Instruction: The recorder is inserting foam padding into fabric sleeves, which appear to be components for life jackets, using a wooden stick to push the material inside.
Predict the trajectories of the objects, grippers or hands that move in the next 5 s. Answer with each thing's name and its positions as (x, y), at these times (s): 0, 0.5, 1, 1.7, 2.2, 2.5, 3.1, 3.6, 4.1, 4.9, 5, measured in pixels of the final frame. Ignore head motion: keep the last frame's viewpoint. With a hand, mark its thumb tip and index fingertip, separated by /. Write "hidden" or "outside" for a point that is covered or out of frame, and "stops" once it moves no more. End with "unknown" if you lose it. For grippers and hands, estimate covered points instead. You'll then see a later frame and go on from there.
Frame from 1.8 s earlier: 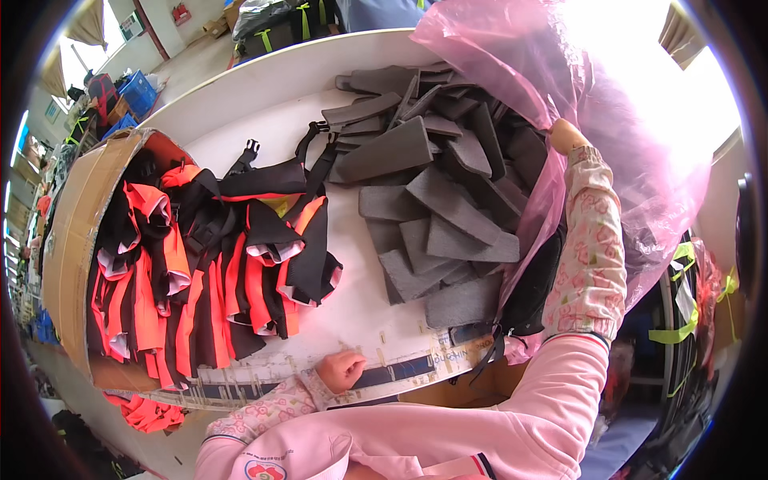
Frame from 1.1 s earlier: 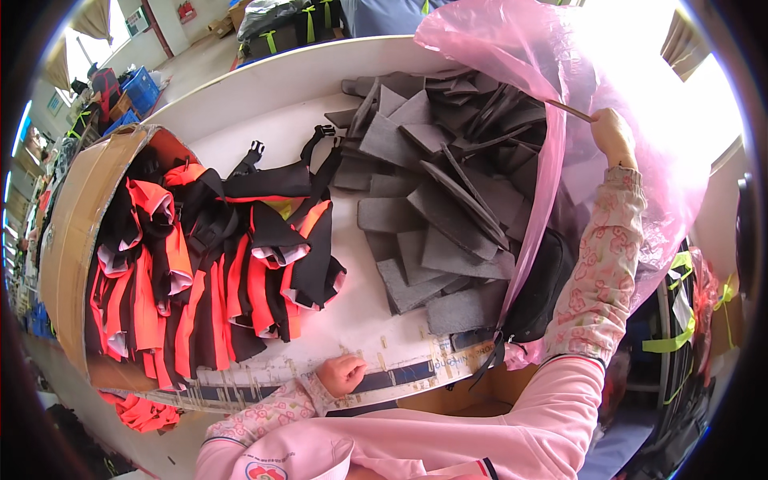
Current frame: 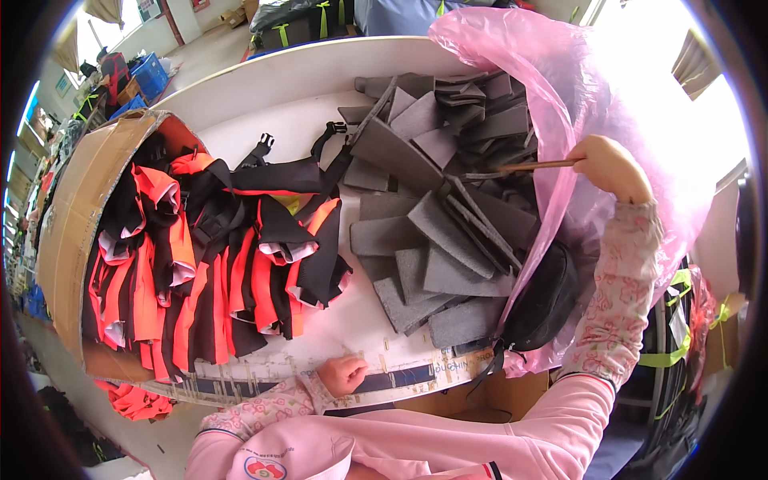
wooden stick: (538, 166) (507, 133) (486, 113) (442, 85) (369, 49) (341, 147) (366, 300) (378, 264) (389, 257) (381, 320) (381, 320)
black and orange fabric sleeve: hidden hidden hidden hidden hidden hidden hidden hidden (338, 244) (308, 357) (307, 367)
pink plastic bag: (618, 150) (617, 147) (610, 300) stops
left hand: (366, 371)/(365, 369) (365, 369)/(365, 368) (366, 373)/(366, 371) (368, 370)/(367, 368) (372, 370)/(370, 368) (371, 366)/(368, 365) (262, 357)/(254, 336) (229, 307)/(226, 281) (236, 279)/(231, 251) (264, 282)/(262, 258) (268, 280)/(266, 259)
right hand: (583, 171)/(578, 165) (539, 93)/(538, 95) (515, 126)/(511, 122) (507, 91)/(503, 86) (420, 62)/(421, 62) (395, 160)/(399, 160) (404, 333)/(419, 317) (418, 305)/(430, 285) (431, 296)/(443, 278) (345, 373)/(319, 359) (341, 387)/(316, 377)

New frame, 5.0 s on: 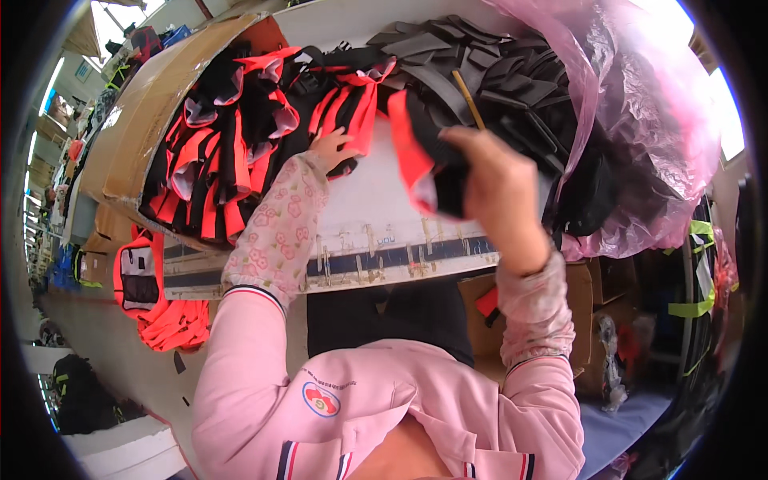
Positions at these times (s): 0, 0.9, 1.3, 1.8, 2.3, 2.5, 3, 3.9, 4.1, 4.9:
black and orange fabric sleeve: (430, 154) (381, 220) (372, 238) (372, 238) (372, 238) (372, 238) (372, 238) (380, 235) (382, 237) (389, 235)
left hand: (353, 156)/(351, 141) (378, 267)/(379, 271) (340, 359)/(338, 361) (335, 381)/(336, 371) (343, 370)/(343, 366) (320, 376)/(318, 378) (335, 362)/(328, 364) (367, 262)/(361, 244) (367, 270)/(380, 268) (383, 277)/(401, 284)
right hand: (467, 154)/(452, 132) (395, 254)/(382, 241) (414, 301)/(412, 295) (429, 364)/(424, 360) (424, 352)/(416, 344) (417, 353)/(413, 347) (444, 355)/(447, 348) (378, 223)/(385, 192) (376, 236)/(385, 196) (421, 269)/(403, 240)

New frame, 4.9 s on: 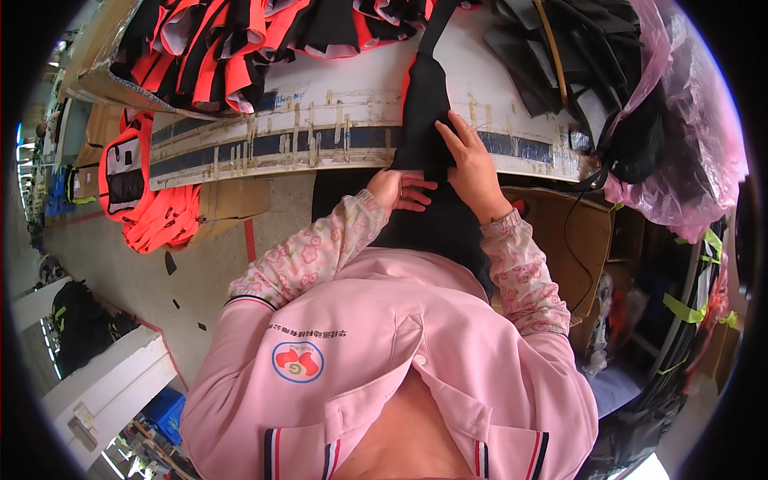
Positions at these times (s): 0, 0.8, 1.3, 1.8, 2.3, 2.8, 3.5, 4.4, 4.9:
black and orange fabric sleeve: (424, 116) (420, 122) (420, 122) (420, 122) (417, 116) (416, 120) (420, 121) (418, 117) (406, 106)
left hand: (407, 167)/(425, 177) (314, 231)/(320, 236) (306, 268)/(307, 272) (299, 193)/(304, 195) (419, 158)/(432, 166) (409, 165)/(431, 171) (408, 161)/(428, 171) (412, 159)/(432, 169) (411, 156)/(431, 161)
right hand: (456, 162)/(441, 124) (480, 266)/(467, 269) (478, 330)/(469, 332) (477, 261)/(476, 267) (413, 126)/(413, 92) (406, 145)/(412, 99) (440, 173)/(420, 138) (435, 171)/(411, 141) (369, 159)/(381, 106)

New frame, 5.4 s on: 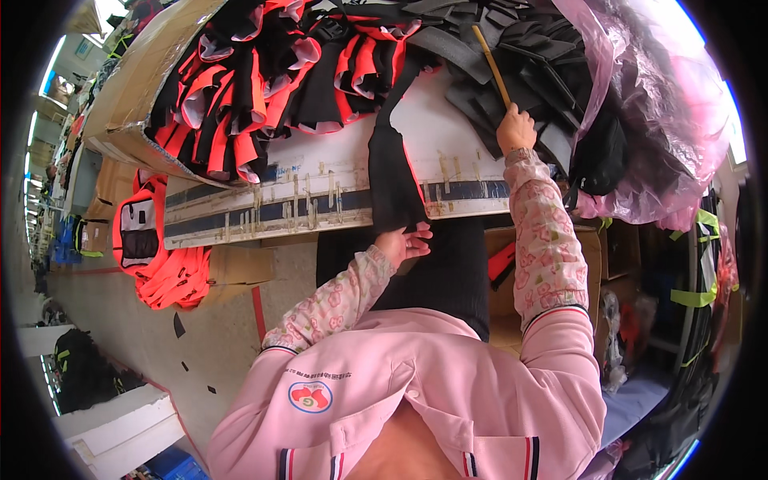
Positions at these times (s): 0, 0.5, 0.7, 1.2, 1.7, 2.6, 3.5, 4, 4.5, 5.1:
wooden stick: (493, 67) (419, 179) (452, 262) (432, 240) (442, 264) (432, 246) (429, 247) (437, 252) (444, 256) (464, 266)
black and orange fabric sleeve: (395, 180) (398, 178) (400, 180) (404, 191) (409, 185) (393, 182) (380, 179) (445, 142) (463, 146) (411, 177)
left hand: (406, 218)/(424, 227) (407, 217)/(426, 224) (409, 219)/(426, 224) (420, 227)/(433, 243) (417, 222)/(434, 232) (412, 239)/(422, 234) (392, 220)/(405, 227) (453, 198)/(455, 200) (446, 202)/(456, 206) (414, 215)/(430, 219)
right hand: (511, 115)/(514, 111) (480, 238)/(476, 245) (509, 298)/(511, 309) (441, 250)/(441, 265) (453, 296)/(449, 311) (412, 254)/(403, 259) (415, 252)/(408, 264) (438, 233)/(437, 249) (467, 252)/(468, 268) (488, 306)/(493, 319)

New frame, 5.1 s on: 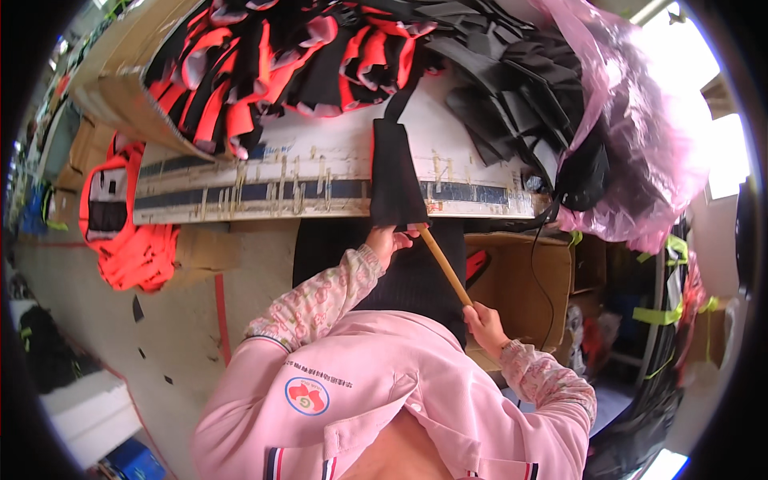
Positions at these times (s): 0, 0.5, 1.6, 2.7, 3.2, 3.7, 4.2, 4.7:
wooden stick: (445, 266) (484, 151) stops
black and orange fabric sleeve: (395, 175) (377, 171) (414, 174) (395, 180) (407, 195) (401, 188) (394, 170) (406, 167)
gray foam pad: (492, 142) (492, 142) (403, 230) hidden hidden hidden hidden hidden
left hand: (399, 213)/(414, 218) (376, 210)/(389, 217) (411, 222)/(419, 213) (391, 236)/(392, 220) (383, 247)/(386, 231) (382, 238)/(387, 226) (387, 217)/(389, 208) (385, 218)/(399, 214)
right hand: (465, 309)/(469, 321) (503, 171)/(513, 159) (422, 242)/(414, 219) (377, 226)/(375, 228) (374, 243)/(376, 242) (380, 233)/(378, 225) (392, 232)/(390, 206) (413, 221)/(411, 200)

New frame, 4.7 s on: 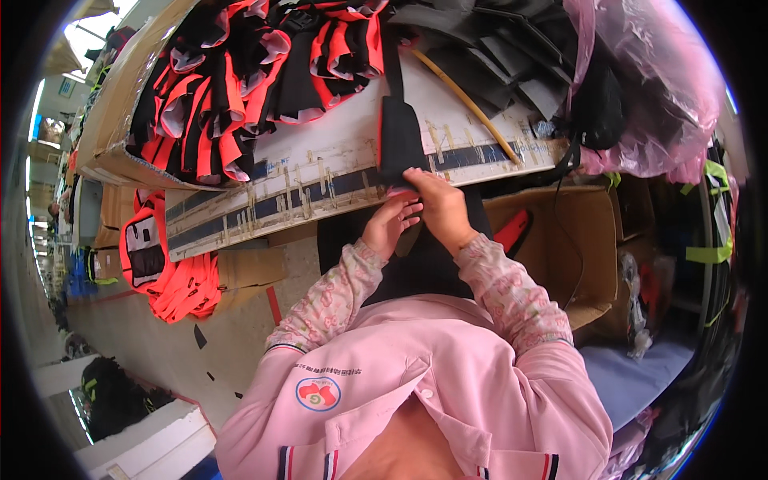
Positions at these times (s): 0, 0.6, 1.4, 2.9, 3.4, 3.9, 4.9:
wooden stick: (469, 103) (469, 103) (447, 103) (449, 198) (437, 202) (423, 160) (478, 59)
black and orange fabric sleeve: (400, 145) (382, 151) (314, 121) (361, 138) (349, 138) (319, 127) hidden
gray foam pad: hidden (424, 95) (424, 95) (424, 95) (424, 95) (424, 95) (439, 93)
left hand: (393, 202)/(409, 194) (382, 152)/(383, 139) (286, 113)/(296, 101) (368, 132)/(371, 116) (352, 138)/(349, 115) (309, 127)/(302, 109) (439, 126)/(429, 98)
right hand: (420, 198)/(412, 178) (463, 179)/(461, 168) (518, 160)/(521, 163) (477, 213)/(487, 219) (459, 210)/(470, 220) (509, 217)/(515, 228) (497, 109)/(492, 115)

